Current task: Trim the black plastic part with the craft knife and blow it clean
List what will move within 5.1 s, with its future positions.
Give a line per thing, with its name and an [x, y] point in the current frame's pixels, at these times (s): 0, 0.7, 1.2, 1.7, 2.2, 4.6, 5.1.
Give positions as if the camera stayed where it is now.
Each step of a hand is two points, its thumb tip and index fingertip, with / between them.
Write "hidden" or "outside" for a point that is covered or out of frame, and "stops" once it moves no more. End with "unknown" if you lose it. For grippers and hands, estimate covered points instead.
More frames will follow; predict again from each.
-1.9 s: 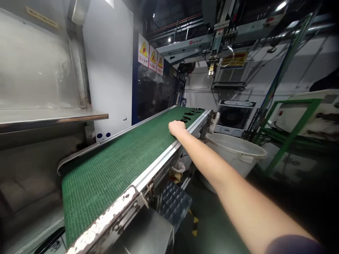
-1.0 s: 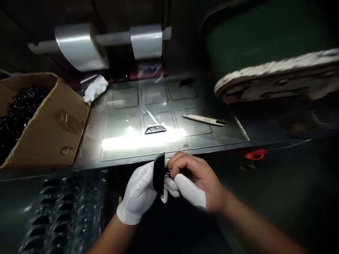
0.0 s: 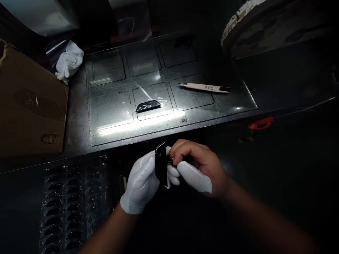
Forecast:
glossy black plastic part: [161, 164] [160, 164] [158, 160] [160, 159] [159, 158] hidden [150, 155]
left hand: [152, 153]/[171, 151] [152, 153]/[167, 153] [149, 154]/[167, 157] [152, 152]/[169, 146] [152, 150]/[168, 143] unknown
right hand: [176, 171]/[176, 167] [174, 169]/[174, 164] [171, 164]/[170, 156] [168, 156]/[172, 163] [168, 153]/[170, 161] [190, 96]/[172, 83] [208, 95]/[195, 88]

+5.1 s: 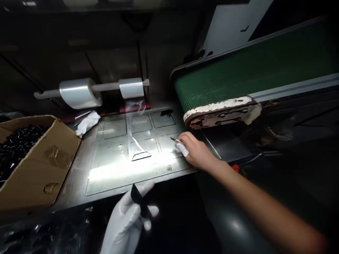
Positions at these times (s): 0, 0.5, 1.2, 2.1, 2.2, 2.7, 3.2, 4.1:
glossy black plastic part: [139, 200] [127, 219] [127, 225] [137, 215] [141, 211] [155, 212] [144, 219] [138, 216]
beige craft knife: [181, 143] [146, 212] [147, 216] [154, 216] [158, 218] [172, 193] [157, 200] [156, 202]
left hand: [142, 196]/[148, 182] [119, 221]/[139, 199] [119, 226]/[137, 196] [133, 212]/[146, 199] [137, 209]/[149, 197] [153, 211]/[163, 201] [151, 222]/[155, 211] [142, 216]/[147, 198]
right hand: [184, 148]/[175, 142] [144, 229]/[139, 225] [148, 246]/[146, 221] [144, 249]/[157, 220] [147, 244]/[160, 221] [183, 195]/[164, 184] [163, 201]/[152, 197] [164, 210]/[152, 208]

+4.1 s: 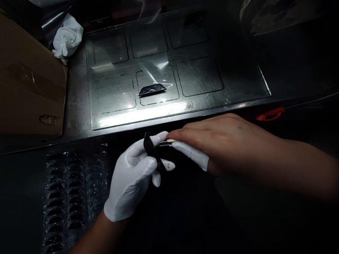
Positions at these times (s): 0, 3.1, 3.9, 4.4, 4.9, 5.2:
glossy black plastic part: [153, 152] hidden hidden [159, 148] [155, 135] [153, 83]
beige craft knife: [174, 142] [241, 65] stops
red air blow gun: [271, 114] [229, 170] [273, 173] [283, 110] stops
right hand: [186, 149]/[170, 147] [224, 178]/[218, 170] [250, 172]/[248, 174] [233, 120]/[229, 128] [169, 141]/[167, 140] [174, 79]/[163, 79]

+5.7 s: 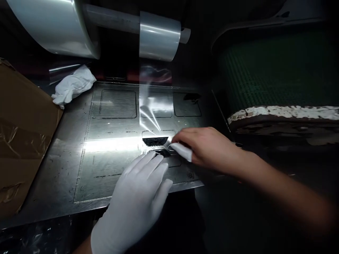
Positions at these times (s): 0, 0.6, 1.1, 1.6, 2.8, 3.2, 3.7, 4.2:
glossy black plastic part: [162, 152] [162, 152] [162, 152] [162, 152] [117, 230] outside outside hidden
beige craft knife: [224, 143] [222, 144] [176, 158] [182, 160] [210, 148] stops
left hand: [168, 183]/[177, 167] [164, 163]/[166, 161] [132, 183]/[141, 173] [139, 163]/[141, 161] [115, 236]/[125, 243] outside outside outside/[66, 243]
right hand: [182, 147]/[177, 146] [237, 156]/[223, 142] [190, 166]/[170, 157] [202, 163]/[180, 157] outside/[128, 249] outside/[120, 242] [136, 228]/[132, 213] [158, 185]/[159, 188]

